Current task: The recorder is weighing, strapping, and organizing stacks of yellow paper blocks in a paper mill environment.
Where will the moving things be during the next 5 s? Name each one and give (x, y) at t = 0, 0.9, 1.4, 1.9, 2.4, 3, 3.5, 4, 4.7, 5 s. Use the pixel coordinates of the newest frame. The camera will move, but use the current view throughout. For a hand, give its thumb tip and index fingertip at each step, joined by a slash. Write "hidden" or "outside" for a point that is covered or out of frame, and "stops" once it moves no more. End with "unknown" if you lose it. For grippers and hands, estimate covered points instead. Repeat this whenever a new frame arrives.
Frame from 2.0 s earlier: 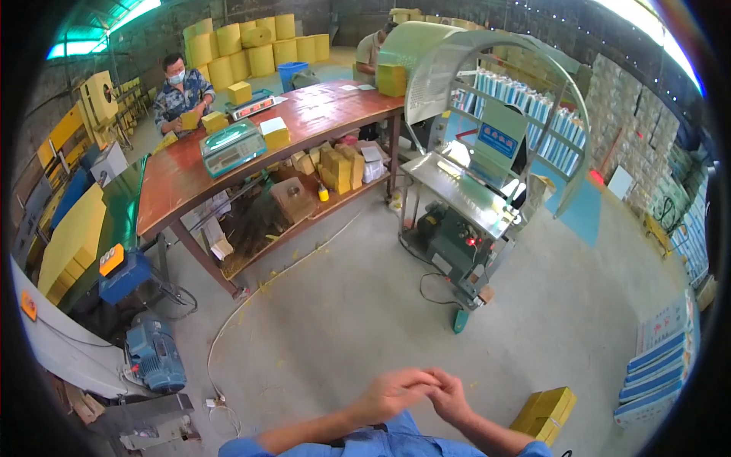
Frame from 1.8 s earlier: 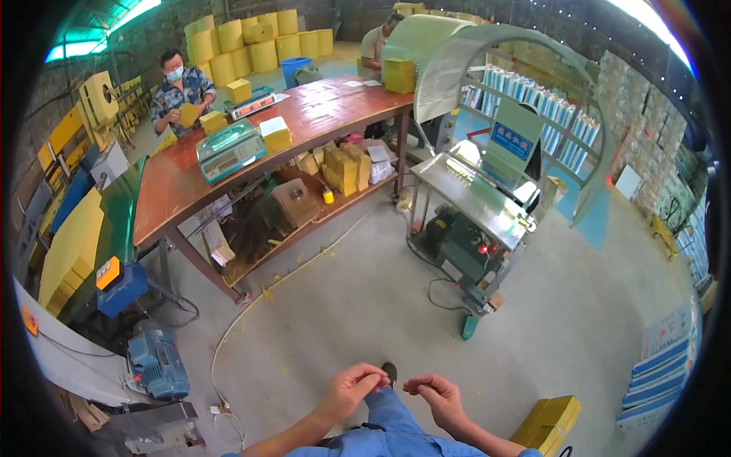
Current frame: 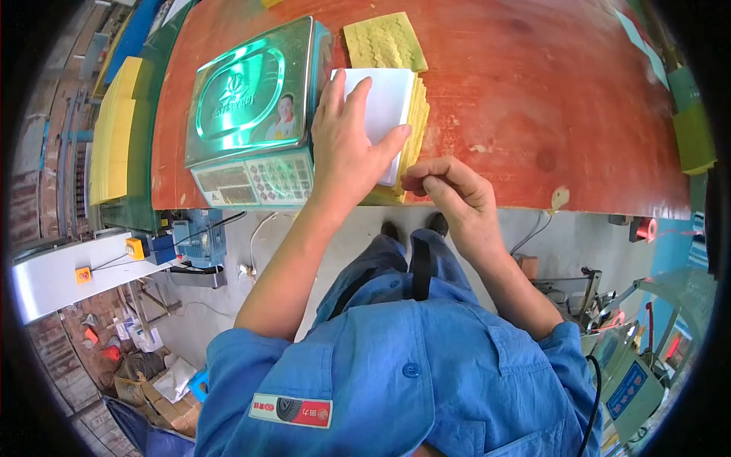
white paper sheet: (378, 121) (373, 121) (383, 123) (377, 125) (379, 127) (360, 126) (314, 124) (644, 171) hidden hidden
white paper sheet: hidden hidden hidden hidden hidden (391, 125) (410, 129) (592, 167) (661, 183) (664, 177)
left hand: (397, 129)/(363, 81) (381, 131)/(379, 112) (392, 169)/(384, 121) (383, 166)/(376, 121) (394, 158)/(378, 120) (372, 159)/(367, 127) (284, 133)/(279, 104) (626, 130)/(642, 137) unknown
right hand: (428, 184)/(413, 179) (421, 165)/(419, 147) (423, 165)/(418, 148) (417, 175)/(413, 154) (425, 169)/(420, 148) (392, 145)/(395, 142) (443, 140)/(459, 156) (594, 197)/(592, 193) (661, 201)/(660, 195) (664, 197)/(664, 189)

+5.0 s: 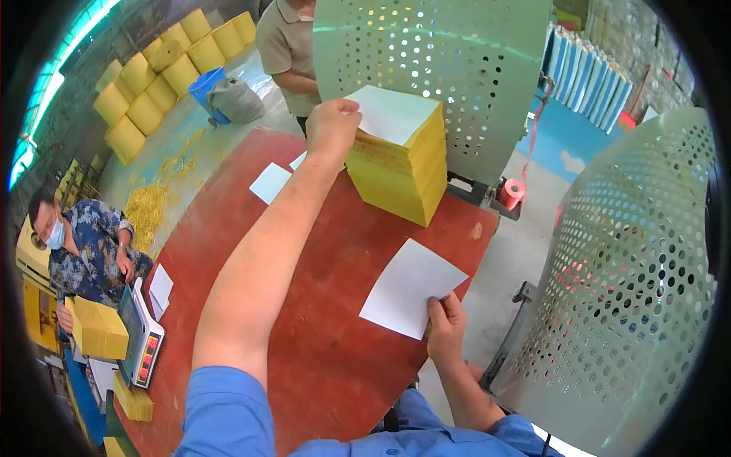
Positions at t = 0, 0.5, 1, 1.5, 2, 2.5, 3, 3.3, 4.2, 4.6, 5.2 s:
tall stack of yellow paper: (399, 163) (399, 163) (411, 179) (364, 282) outside outside outside (304, 450) (304, 452) (303, 454) outside
white paper sheet: (391, 113) (399, 113) (406, 133) (349, 264) outside outside hidden hidden hidden hidden hidden
white paper sheet: (412, 288) (439, 266) (456, 187) (416, 309) (381, 447) (368, 452) (354, 428) (340, 418) (350, 428) hidden hidden
left hand: (358, 117)/(353, 108) (395, 100)/(386, 80) (419, 124)/(410, 115) (359, 265)/(357, 229) outside outside outside outside unknown
right hand: (433, 301)/(426, 293) (443, 239)/(441, 242) (461, 182)/(457, 170) (431, 294)/(422, 288) (374, 447)/(367, 446) (367, 456)/(353, 448) (352, 437)/(338, 433) (353, 438)/(332, 417) (345, 432)/(332, 424) (343, 431)/(332, 423) (332, 439)/(328, 431)

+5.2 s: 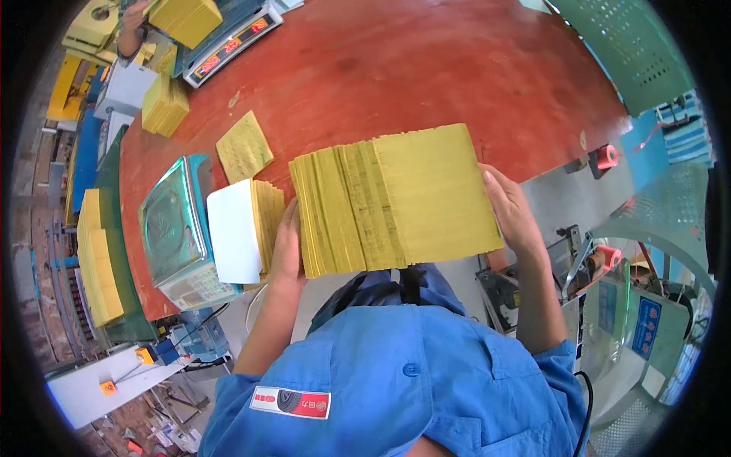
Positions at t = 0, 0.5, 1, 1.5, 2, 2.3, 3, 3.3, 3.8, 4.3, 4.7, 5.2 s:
tall stack of yellow paper: (396, 201) (462, 280) (538, 385) (544, 387) (562, 390) (562, 389) (560, 386) (558, 384) (563, 397) (549, 390) stops
left hand: (293, 206)/(315, 195) (391, 233)/(412, 228) (542, 347)/(544, 343) (555, 353)/(549, 353) (553, 360)/(560, 349) (557, 363)/(564, 351) (550, 353)/(551, 349) (536, 349)/(541, 348) (569, 366)/(561, 363) (563, 355)/(552, 350) (566, 358)/(560, 356) (566, 360)/(563, 359)
right hand: (484, 172)/(465, 171) (531, 300)/(522, 281) (548, 415)/(548, 402) (551, 412)/(551, 400) (558, 419)/(570, 410) (555, 416)/(566, 410) (555, 414)/(562, 413) (556, 415)/(564, 414) (564, 423)/(568, 414) (555, 417)/(556, 407) stops

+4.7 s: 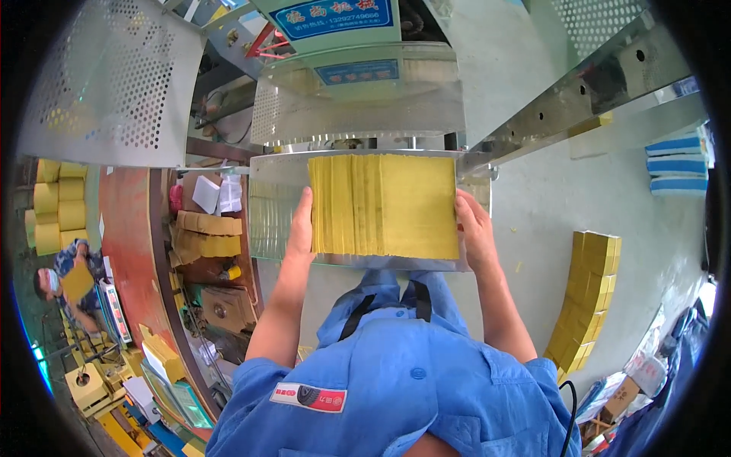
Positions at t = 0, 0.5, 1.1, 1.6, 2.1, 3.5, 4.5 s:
tall stack of yellow paper: (383, 206) (383, 205) (390, 142) (387, 143) (389, 142) (393, 154) (418, 102)
left hand: (307, 190)/(331, 187) (309, 191)/(336, 183) (327, 126)/(350, 123) (325, 138)/(336, 122) (328, 138)/(344, 129) (333, 142)/(349, 137) (411, 54)/(421, 68)
right hand: (458, 200)/(450, 192) (457, 200)/(447, 185) (463, 140)/(451, 127) (457, 138)/(445, 124) (457, 135)/(446, 124) (453, 155)/(443, 145) (469, 115)/(454, 99)

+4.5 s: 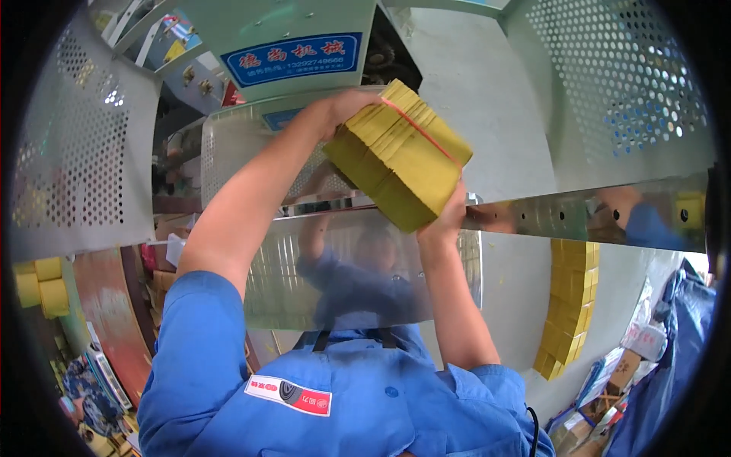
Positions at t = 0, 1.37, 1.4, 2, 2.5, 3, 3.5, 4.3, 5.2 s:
tall stack of yellow paper: (399, 154) (418, 141) (416, 141) (389, 173) (368, 209) (380, 217) (369, 223) (384, 212) (395, 186)
left hand: (388, 99)/(398, 113) (419, 90)/(420, 106) (418, 91)/(420, 107) (355, 139)/(376, 142) (310, 201)/(321, 192) (304, 208)/(319, 199) (287, 214)/(308, 205) (316, 203)/(332, 193) (350, 178)/(362, 173)
right hand: (456, 166)/(438, 148) (468, 164)/(453, 150) (468, 164)/(453, 150) (453, 183)/(434, 172) (440, 214)/(432, 199) (458, 216)/(440, 202) (495, 230)/(491, 224) (448, 203)/(443, 199) (344, 182)/(336, 179)

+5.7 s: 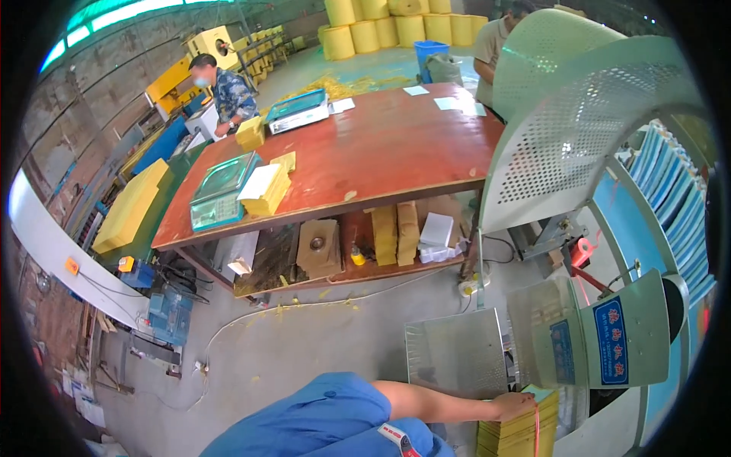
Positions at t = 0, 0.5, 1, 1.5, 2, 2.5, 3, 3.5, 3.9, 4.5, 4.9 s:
tall stack of yellow paper: (517, 426) (516, 424) (516, 429) (507, 437) (499, 443) (504, 433) (503, 433) (506, 430) (507, 435) (511, 427) (504, 436)
left hand: (536, 402)/(532, 404) (527, 403)/(528, 398) (524, 404)/(525, 399) (511, 402)/(511, 404) (507, 408)/(507, 406) (523, 395)/(521, 402) (524, 393)/(523, 401) (527, 391)/(524, 399) (531, 394)/(526, 403) stops
right hand: (504, 384)/(506, 377) (498, 384)/(499, 377) (495, 393)/(496, 386) (505, 451)/(508, 445) outside/(501, 456) (505, 451)/(503, 456) (503, 451)/(500, 455) (506, 447)/(500, 453) (508, 452)/(505, 455) (513, 451)/(507, 451) (504, 456)/(503, 456)

